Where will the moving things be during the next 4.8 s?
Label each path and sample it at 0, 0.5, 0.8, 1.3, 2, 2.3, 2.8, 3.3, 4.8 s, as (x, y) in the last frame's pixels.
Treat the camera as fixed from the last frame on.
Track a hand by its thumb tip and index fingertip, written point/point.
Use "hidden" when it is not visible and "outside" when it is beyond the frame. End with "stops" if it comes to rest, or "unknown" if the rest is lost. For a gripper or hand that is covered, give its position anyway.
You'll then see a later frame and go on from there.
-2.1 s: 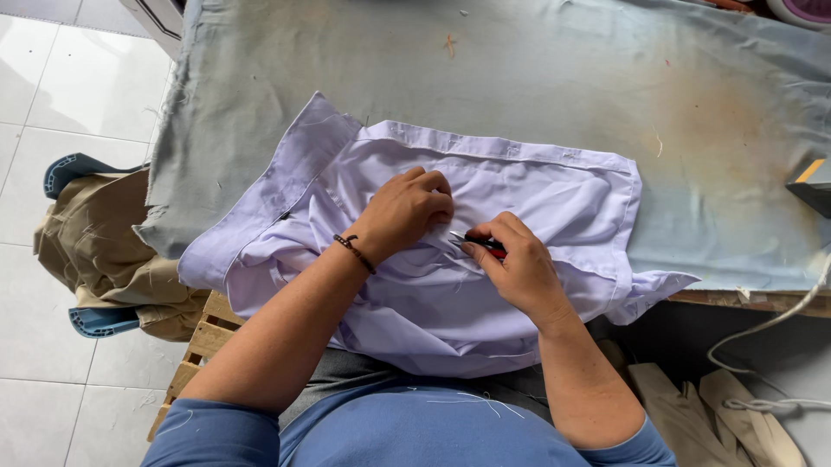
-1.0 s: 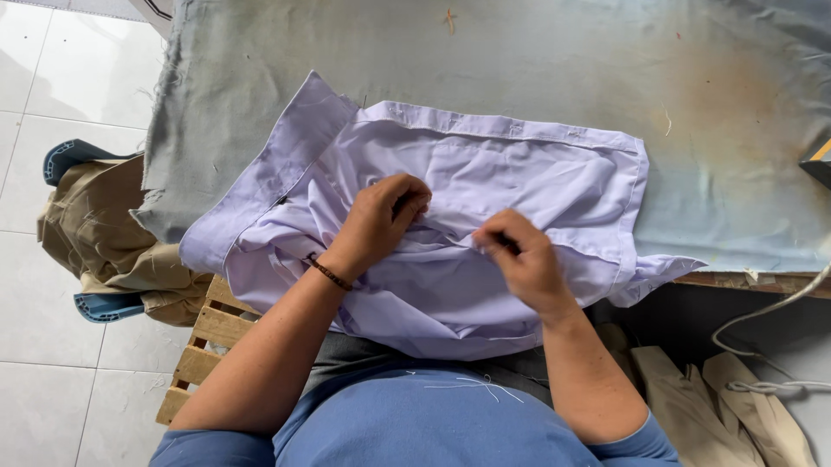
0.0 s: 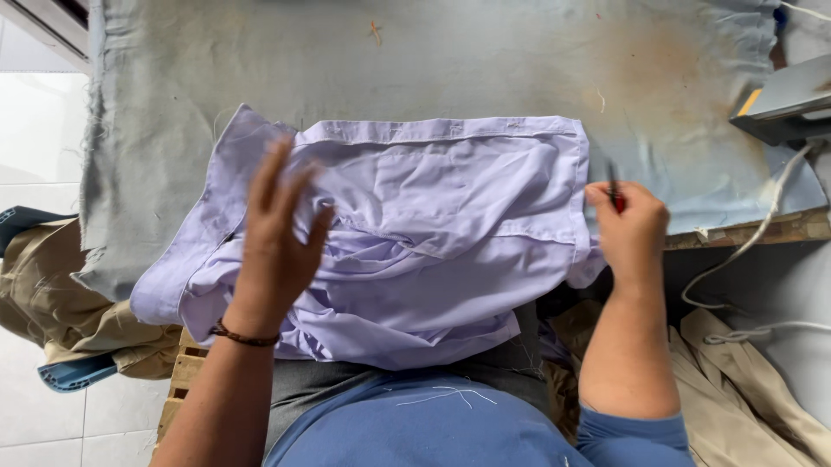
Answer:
lavender shirt: (370, 233) (380, 235) (384, 233) stops
red and black thread snips: (615, 192) (641, 191) (622, 203) (635, 187) (653, 187) (662, 154) (577, 211) (694, 169) (535, 237)
left hand: (326, 204)/(316, 162) (385, 252)/(356, 177) (387, 253)/(356, 177) (387, 253)/(356, 176) (538, 260)/(558, 239) (556, 263)/(546, 266) (530, 269)/(533, 270) (504, 275)/(517, 260) (499, 257)/(502, 225)
right hand: (587, 189)/(594, 191) (621, 192)/(627, 197) (596, 193)/(600, 195) (606, 187)/(608, 189) (624, 179)/(620, 185) (633, 146)/(634, 157) (535, 213)/(544, 191) (667, 158)/(663, 171) (516, 235)/(521, 223)

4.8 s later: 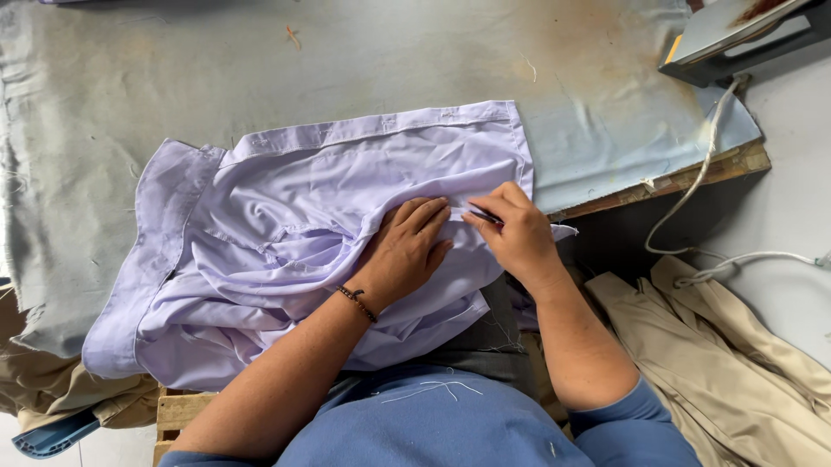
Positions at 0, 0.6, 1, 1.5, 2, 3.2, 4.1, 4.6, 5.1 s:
lavender shirt: (335, 240) (329, 243) (330, 241) (328, 243) (325, 246) (339, 247) (317, 249) (300, 299) (306, 300)
red and black thread snips: (486, 215) (508, 212) (517, 219) (497, 215) (402, 195) (347, 164) (316, 151) (252, 211) (251, 217)
left hand: (451, 242)/(448, 210) (472, 222)/(472, 213) (467, 209)/(468, 208) (454, 199)/(450, 199) (339, 255)/(329, 259) (307, 154)/(299, 164) (192, 173)/(178, 178) (212, 216)/(213, 238) (224, 220)/(226, 238)
right hand: (466, 217)/(469, 204) (478, 207)/(478, 214) (485, 213)/(483, 209) (471, 212)/(470, 210) (389, 197)/(386, 191) (327, 167)/(334, 155) (286, 165)/(293, 136) (245, 218)/(238, 192) (243, 223)/(246, 204)

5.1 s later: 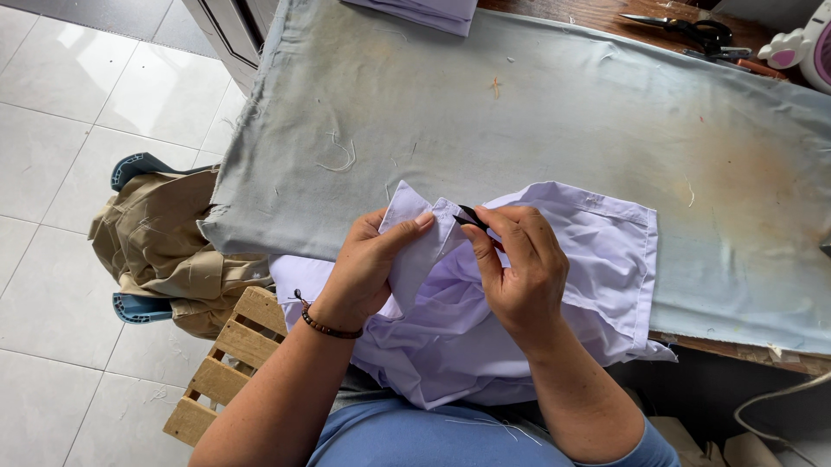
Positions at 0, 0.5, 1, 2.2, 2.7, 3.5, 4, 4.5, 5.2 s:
lavender shirt: (467, 305) (468, 305) (427, 277) (465, 322) (470, 326) (438, 220) (405, 225) (417, 239) (386, 238)
red and black thread snips: (475, 221) (474, 217) (547, 223) (734, 292) (458, 247) (492, 246) (518, 246) (576, 184) (521, 255)
left hand: (438, 212)/(428, 226) (438, 216)/(430, 229) (305, 148)/(310, 139) (350, 395)/(343, 389) (425, 298)/(400, 223) (374, 77)/(380, 73) (310, 62)/(310, 27) (274, 108)/(297, 130) (437, 268)/(430, 265)
right hand: (467, 223)/(477, 210) (472, 219)/(477, 211) (515, 232)/(528, 216) (730, 309)/(708, 276) (443, 261)/(445, 250) (491, 269)/(484, 254) (495, 247)/(504, 258) (541, 181)/(545, 184) (464, 247)/(476, 240)

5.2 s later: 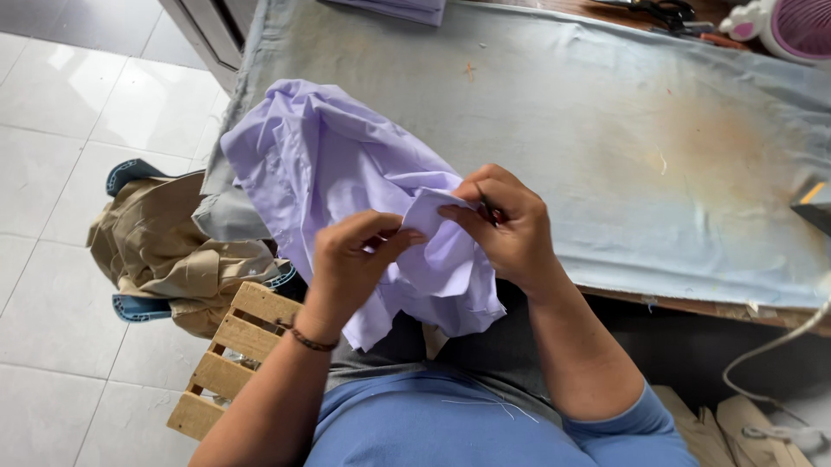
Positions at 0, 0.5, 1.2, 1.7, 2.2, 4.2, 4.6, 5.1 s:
lavender shirt: (364, 201) (354, 201) (361, 200) (351, 195) (363, 201) hidden (464, 133) (465, 141)
red and black thread snips: (490, 209) (484, 200) (536, 191) (487, 268) (552, 212) (585, 75) (563, 231) (518, 242)
left hand: (414, 228)/(407, 226) (355, 200)/(312, 143) (424, 222)/(428, 231) (395, 208)/(399, 197) (386, 272)/(386, 252) unknown
right hand: (437, 206)/(447, 197) (429, 203)/(441, 192) (504, 172)/(498, 193) (447, 300)/(461, 223) (511, 199)/(514, 201) (552, 75)/(559, 82) (531, 229)/(535, 252) (471, 246)/(495, 242)

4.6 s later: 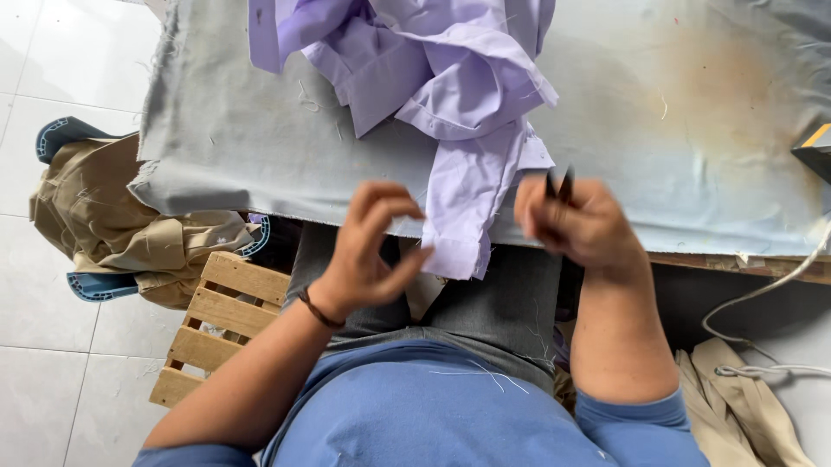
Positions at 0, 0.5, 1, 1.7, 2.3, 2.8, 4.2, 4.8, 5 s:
lavender shirt: (441, 78) (444, 87) (444, 81) (439, 92) (441, 96) (440, 91) stops
red and black thread snips: (558, 195) (506, 205) (487, 224) (490, 251) (477, 251) (478, 252) (493, 261) (493, 240) (465, 232)
left hand: (431, 240)/(422, 213) (410, 211)/(425, 207) (414, 209)/(424, 211) (422, 226)/(428, 217) (447, 254)/(440, 236) (443, 245)/(437, 231) (427, 239)/(431, 227) (433, 244)/(436, 237) (417, 234)/(422, 229)
right hand: (522, 193)/(526, 220) (454, 212)/(480, 206) (439, 227)/(457, 217) (488, 261)/(487, 229) (477, 257)/(481, 239) (470, 258)/(476, 240) (456, 270)/(479, 245) (468, 241)/(465, 248) (475, 236)/(466, 220)

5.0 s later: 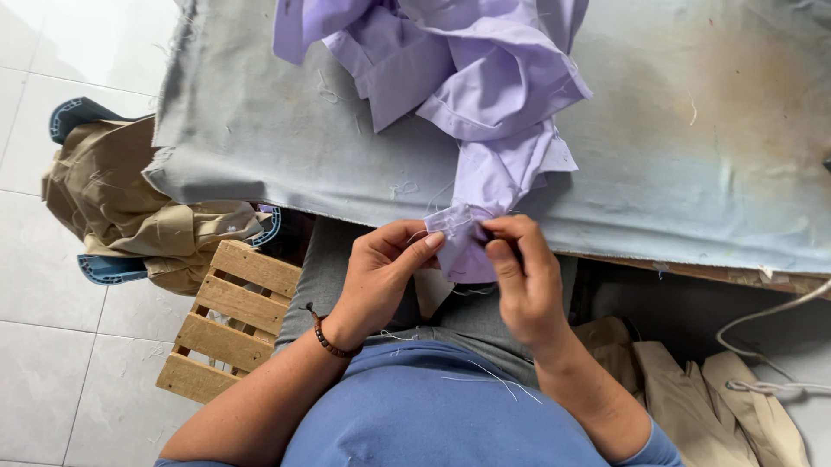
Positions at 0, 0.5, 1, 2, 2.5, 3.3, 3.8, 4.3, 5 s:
red and black thread snips: (488, 237) (480, 247) (479, 245) (491, 240) (498, 246) (588, 213) (512, 218) (474, 243) (479, 235)
left hand: (438, 236)/(442, 230) (446, 250)/(448, 236) (452, 250)/(454, 236) (447, 254)/(447, 240) (437, 254)/(461, 238) (421, 238)/(426, 227) (436, 268)/(440, 218) (447, 251)/(449, 244) (428, 228)/(440, 225)
right hand: (499, 242)/(489, 225) (470, 253)/(492, 246) (470, 252)/(496, 256) (479, 242)/(506, 248) (488, 243)/(514, 251) (559, 190)/(536, 211) (475, 204)/(470, 201) (436, 246)/(440, 223) (438, 243)/(456, 204)

